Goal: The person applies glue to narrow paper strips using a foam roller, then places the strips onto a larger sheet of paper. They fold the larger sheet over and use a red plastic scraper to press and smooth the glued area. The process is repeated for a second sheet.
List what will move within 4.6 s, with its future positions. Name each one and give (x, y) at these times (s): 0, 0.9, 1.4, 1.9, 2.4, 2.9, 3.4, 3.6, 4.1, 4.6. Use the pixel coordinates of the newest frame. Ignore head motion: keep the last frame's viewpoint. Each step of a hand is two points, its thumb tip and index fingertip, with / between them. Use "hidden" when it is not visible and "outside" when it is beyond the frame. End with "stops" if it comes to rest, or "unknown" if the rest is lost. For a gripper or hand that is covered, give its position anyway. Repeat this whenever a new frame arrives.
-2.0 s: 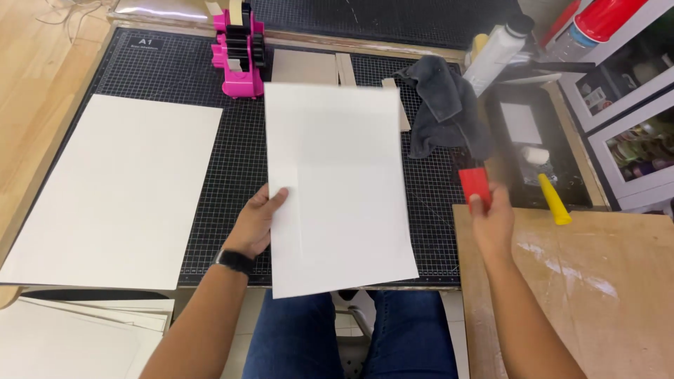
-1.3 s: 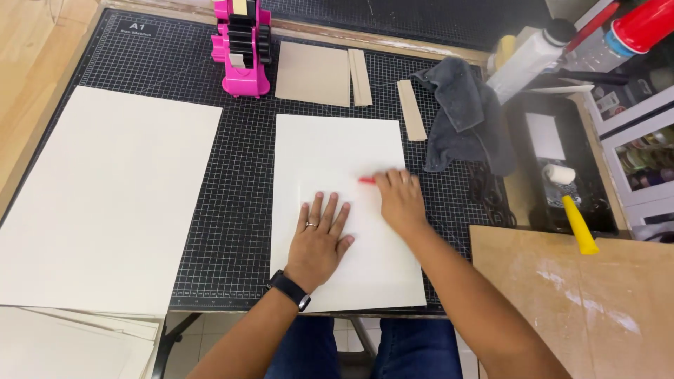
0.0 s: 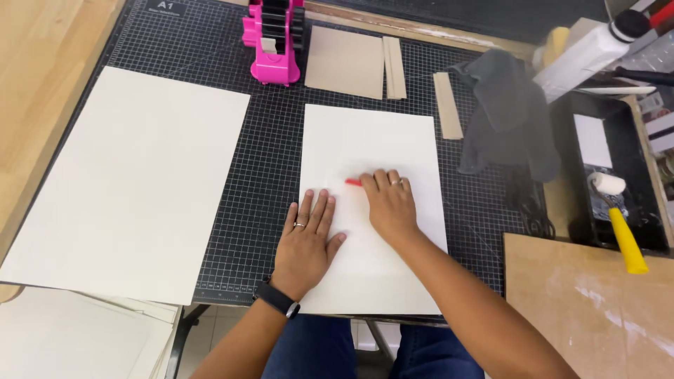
red plastic scraper: (365, 183) (357, 291) (360, 284) (401, 259) (415, 294) (354, 291) (460, 290) (415, 281) (413, 262) (402, 288)
left hand: (345, 235)/(332, 200) (329, 234)/(324, 202) (331, 235)/(326, 203) (333, 238)/(326, 206) (333, 238)/(327, 206) (333, 238)/(327, 207) (331, 239)/(329, 209) (371, 249)/(374, 219) stops
right hand: (374, 193)/(365, 183) (370, 300)/(356, 287) (371, 293)/(359, 283) (412, 270)/(402, 259) (426, 304)/(416, 292) (363, 300)/(352, 289) (472, 299)/(463, 287) (424, 289)/(416, 280) (422, 272)/(415, 262) (412, 296)/(403, 286)

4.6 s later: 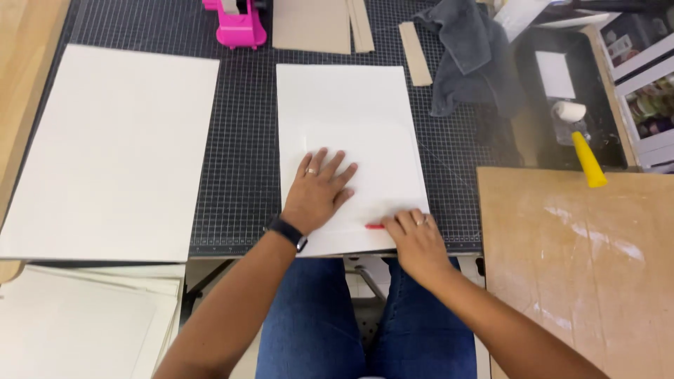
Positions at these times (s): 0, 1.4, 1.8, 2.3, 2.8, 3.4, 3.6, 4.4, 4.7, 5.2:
red plastic scraper: (385, 226) (366, 215) (386, 126) (378, 125) (357, 144) (344, 136) (337, 124) (399, 181) (394, 129) (366, 123)
left hand: (352, 192)/(355, 168) (334, 180)/(342, 171) (341, 180)/(344, 176) (359, 180)/(361, 167) (359, 181)/(361, 166) (352, 183)/(355, 167) (351, 183)/(353, 169) (352, 170)/(356, 148) stops
right hand: (395, 232)/(386, 225) (376, 222)/(365, 215) (396, 132)/(384, 126) (386, 130)/(376, 125) (365, 150)/(357, 143) (352, 148)/(345, 136) (344, 131)/(337, 124) (405, 190)/(399, 185) (399, 135)/(394, 129) (371, 126)/(366, 121)

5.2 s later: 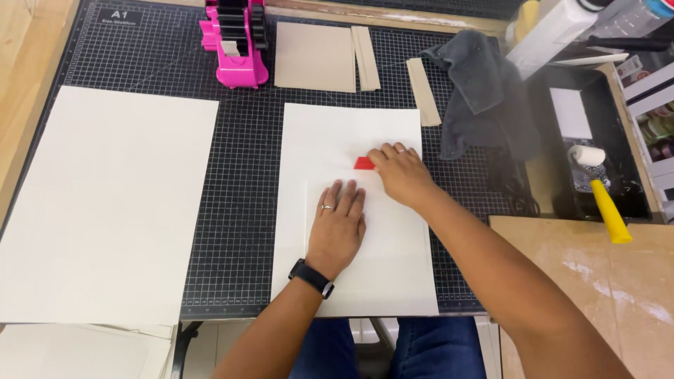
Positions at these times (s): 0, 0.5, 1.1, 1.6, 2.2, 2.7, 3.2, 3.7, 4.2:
red plastic scraper: (373, 164) (326, 159) (399, 165) (406, 160) (388, 187) (385, 168) (385, 162) (395, 162) (415, 166)
left hand: (361, 216)/(363, 191) (361, 217)/(362, 195) (356, 223)/(360, 199) (356, 223)/(359, 198) (353, 226)/(357, 201) (325, 226)/(327, 203) (311, 226)/(315, 204) stops
right hand: (378, 168)/(373, 161) (330, 165)/(326, 153) (406, 172)/(400, 163) (413, 167)/(408, 156) (395, 194)/(388, 185) (392, 179)/(391, 167) (390, 176)/(395, 167) (397, 176)/(404, 167) (415, 181)/(425, 169)

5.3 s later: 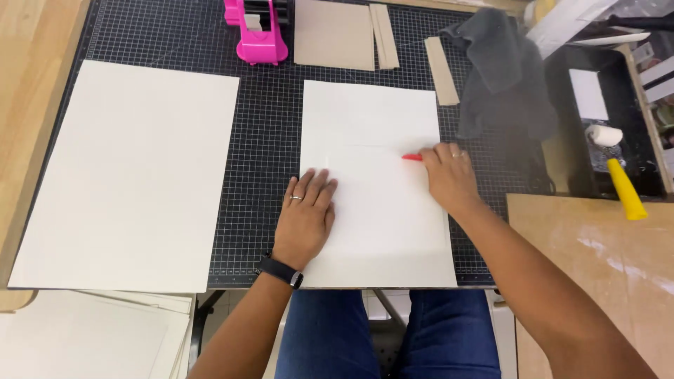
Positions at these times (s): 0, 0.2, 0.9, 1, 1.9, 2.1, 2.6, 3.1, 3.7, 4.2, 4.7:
red plastic scraper: (421, 158) (413, 140) (356, 151) (356, 158) (359, 238) (358, 265) (378, 235) (404, 254) (426, 263) (430, 265) (414, 183)
right hand: (426, 162)/(425, 157) (420, 146)/(416, 139) (363, 157)/(356, 152) (362, 165)/(356, 160) (365, 243)/(357, 237) (367, 267)/(359, 263) (385, 240)/(378, 233) (412, 259)/(406, 254) (435, 270)/(426, 262) (435, 274)/(429, 265) (420, 189)/(413, 183)

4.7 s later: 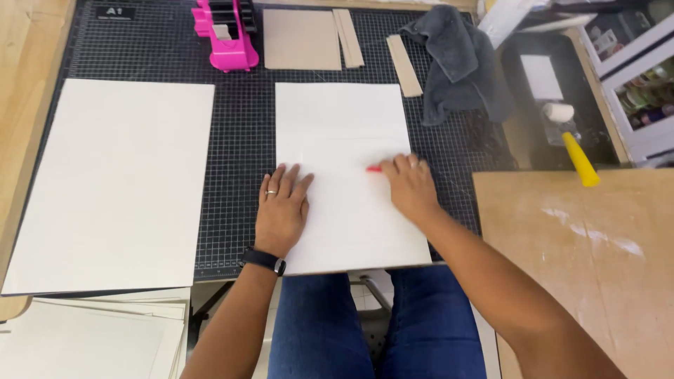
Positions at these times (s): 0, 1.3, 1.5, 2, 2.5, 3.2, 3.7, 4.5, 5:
white paper sheet with glued cardboard: (347, 173) (347, 173) (347, 173) (347, 173) (347, 173) (322, 235) (308, 303) outside outside
red plastic scraper: (385, 169) (360, 142) (347, 145) (330, 156) (402, 183) (456, 180) stops
left hand: (304, 195)/(311, 177) (306, 197)/(313, 176) (306, 196)/(313, 176) (300, 193)/(307, 173) (279, 200)/(294, 184) (240, 299)/(254, 298) (277, 341)/(275, 319) outside (165, 285)/(175, 260)
right hand: (392, 175)/(385, 170) (365, 148)/(359, 143) (353, 149)/(346, 144) (336, 160)/(331, 157) (409, 200)/(402, 182) (366, 265)/(364, 234) (392, 276)/(398, 246) (361, 284)/(363, 255) (360, 299)/(356, 273)

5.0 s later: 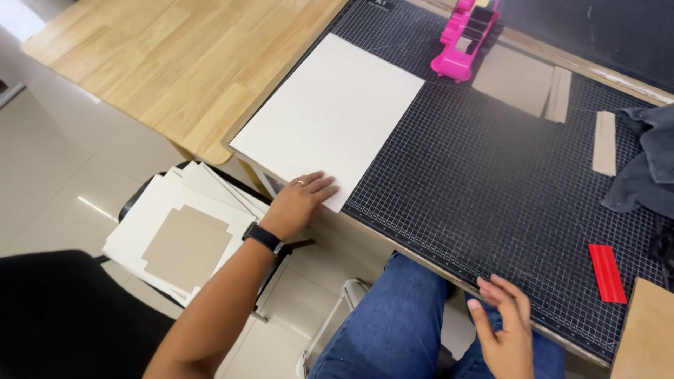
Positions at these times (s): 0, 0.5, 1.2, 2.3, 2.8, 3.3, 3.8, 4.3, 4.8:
plain white paper sheet: (332, 118) (333, 112) (339, 128) (484, 202) (492, 214) (483, 223) stops
square cardboard piece: (514, 80) (514, 80) (514, 80) (514, 80) (514, 80) (514, 80) (519, 73) (524, 95) (418, 137)
left hand: (322, 200)/(338, 187) (321, 181)/(326, 168) (335, 201)/(339, 191) (412, 221)/(421, 191) (459, 243)/(467, 209) (484, 103)/(476, 90) (496, 89)/(482, 71) (485, 98)/(482, 94) (377, 151)/(377, 148)
right hand: (474, 305)/(482, 282) (443, 277)/(439, 266) (368, 191)/(350, 177) (549, 324)/(528, 301) (567, 332)/(551, 302) (542, 142)/(545, 134) (528, 111)/(537, 114) (545, 103)/(566, 112) (564, 107)/(572, 116)

